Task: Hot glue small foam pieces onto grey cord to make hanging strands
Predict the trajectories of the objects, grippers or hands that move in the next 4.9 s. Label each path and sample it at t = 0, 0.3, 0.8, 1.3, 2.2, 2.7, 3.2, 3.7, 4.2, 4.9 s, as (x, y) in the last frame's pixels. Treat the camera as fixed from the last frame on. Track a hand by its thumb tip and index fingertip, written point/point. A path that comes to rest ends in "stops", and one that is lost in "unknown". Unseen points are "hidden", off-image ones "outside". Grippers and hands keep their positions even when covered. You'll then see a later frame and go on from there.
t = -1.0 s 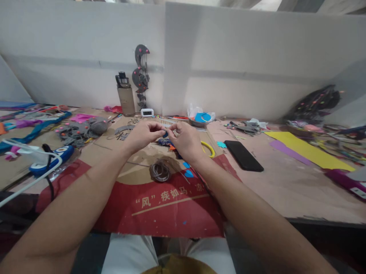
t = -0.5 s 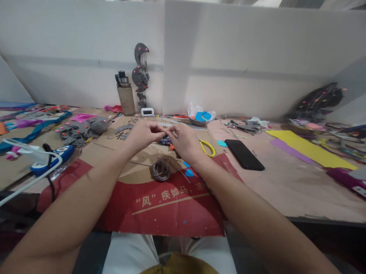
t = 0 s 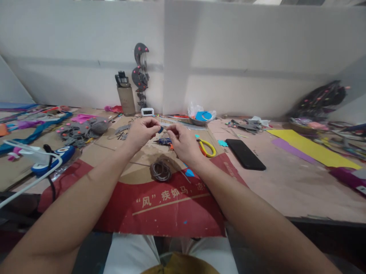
blue hot glue gun: (167, 142) (167, 142) (167, 142) (171, 141) (172, 119) (170, 120) (170, 119) (176, 118) (171, 140) (171, 140)
small blue foam piece on grey cord: (161, 129) (159, 127) (143, 112) (141, 111) (149, 115) (149, 116) (150, 116) (145, 112) (158, 119) (168, 127)
left hand: (160, 128)/(161, 129) (159, 127)/(158, 127) (142, 111)/(139, 111) (139, 110)/(137, 110) (148, 114)/(146, 116) (149, 115)/(146, 116) (149, 115)/(147, 117) (145, 112)/(143, 112) (157, 120)/(157, 119) (169, 127)/(168, 125)
right hand: (169, 131)/(166, 131) (167, 133)/(163, 135) (169, 133)/(166, 136) (175, 149)/(175, 147) (171, 134)/(169, 128) (171, 135)/(169, 129) (171, 136)/(168, 129) (174, 133)/(176, 125) (175, 134)/(178, 136) (173, 127)/(171, 128)

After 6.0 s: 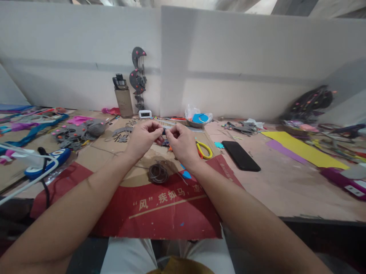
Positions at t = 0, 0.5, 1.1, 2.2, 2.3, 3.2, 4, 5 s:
blue hot glue gun: (166, 142) (166, 142) (166, 142) (170, 144) (170, 143) (169, 122) stops
small blue foam piece on grey cord: (164, 131) (167, 132) (165, 136) (130, 110) (136, 112) (144, 118) stops
left hand: (166, 129)/(163, 131) (167, 132)/(167, 134) (166, 136)/(165, 137) (127, 109)/(127, 109) (132, 111)/(133, 111) (144, 117)/(141, 120) stops
right hand: (167, 130)/(170, 137) (170, 131)/(170, 134) (167, 136)/(167, 136) (174, 142)/(176, 146) unknown

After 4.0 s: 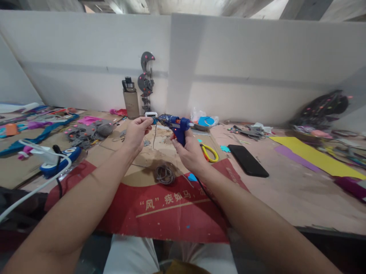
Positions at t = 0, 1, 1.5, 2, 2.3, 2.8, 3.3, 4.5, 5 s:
blue hot glue gun: (178, 125) (178, 125) (178, 125) (178, 138) (178, 146) stops
small blue foam piece on grey cord: (154, 121) (155, 120) (155, 120) (158, 121) (167, 125) (170, 130) (171, 131) (171, 137) (174, 138)
left hand: (153, 120)/(151, 122) (154, 119)/(151, 120) (154, 119)/(151, 120) (156, 120)/(154, 121) (164, 125)/(163, 126) (169, 129)/(168, 130) (171, 130)/(169, 131) (173, 137)/(174, 137) (176, 139)/(177, 137)
right hand: (174, 139)/(173, 135) (175, 140)/(173, 134) (174, 140)/(173, 134) (178, 144)/(181, 143) (174, 135)/(179, 133) (174, 131)/(175, 134) (176, 130)/(178, 137) (174, 136)/(171, 138) (177, 137)/(174, 139)

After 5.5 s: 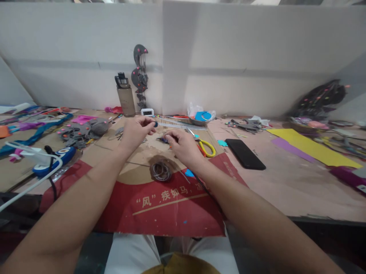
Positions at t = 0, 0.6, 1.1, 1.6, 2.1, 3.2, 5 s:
blue hot glue gun: (165, 140) (165, 140) (171, 141) (172, 118) (170, 121) stops
small blue foam piece on grey cord: (156, 124) (148, 116) (146, 114) (146, 116) (149, 118) stops
left hand: (157, 123)/(157, 124) (146, 115)/(145, 115) (146, 114)/(144, 114) (146, 116)/(143, 118) (149, 117)/(146, 119) stops
right hand: (167, 136)/(163, 139) (172, 130)/(170, 138) (175, 148)/(176, 147) (172, 136)/(170, 124) (168, 134)/(168, 125) (169, 134)/(169, 121) (168, 135)/(168, 120)

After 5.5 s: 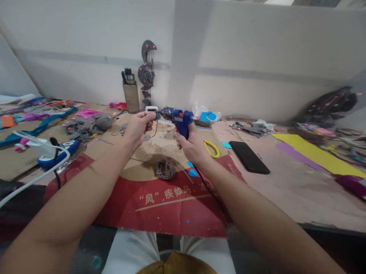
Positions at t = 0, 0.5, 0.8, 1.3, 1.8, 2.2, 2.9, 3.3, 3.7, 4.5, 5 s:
blue hot glue gun: (181, 119) (181, 120) (179, 132) (179, 139) stops
small blue foam piece on grey cord: (158, 116) (151, 111) (157, 114) (169, 124) (172, 126) (171, 125) (172, 126) (173, 127) (172, 126) (174, 130) (172, 131)
left hand: (158, 115)/(155, 117) (150, 111)/(148, 112) (156, 114)/(154, 114) (169, 126)/(167, 123) (174, 125)/(173, 125) (172, 124)/(170, 125) (174, 125)/(172, 126) (174, 127)/(172, 127) (173, 126)/(169, 126) (174, 129)/(174, 129) (175, 128)/(172, 129)
right hand: (175, 132)/(176, 117) (176, 132)/(177, 124) (179, 141)/(182, 141) (170, 130)/(178, 123) (177, 126)/(176, 128) (174, 127)/(175, 133) (176, 127)/(178, 132) (176, 125)/(177, 131) (176, 127)/(177, 133) (179, 129)/(178, 130) (175, 131)/(173, 131)

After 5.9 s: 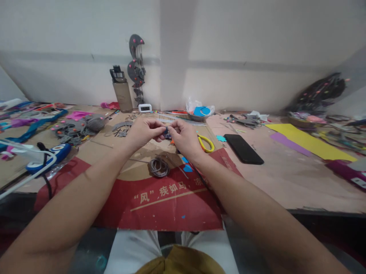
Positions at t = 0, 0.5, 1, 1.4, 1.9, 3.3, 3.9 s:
blue hot glue gun: (170, 138) (170, 138) (170, 138) (173, 134) (172, 116) stops
small blue foam piece on grey cord: (166, 130) (150, 114) (139, 108) (141, 112) (143, 112) (146, 115) (146, 115)
left hand: (168, 129)/(168, 130) (149, 113)/(149, 114) (136, 107)/(136, 108) (141, 109)/(140, 112) (142, 110)/(141, 115) (146, 112)/(144, 117) (146, 112)/(144, 117)
right hand: (168, 127)/(169, 131) (157, 138)/(152, 141) (173, 129)/(172, 132) (177, 143)/(178, 139) (169, 131)/(167, 124) (166, 132)/(165, 128) (166, 132)/(165, 128)

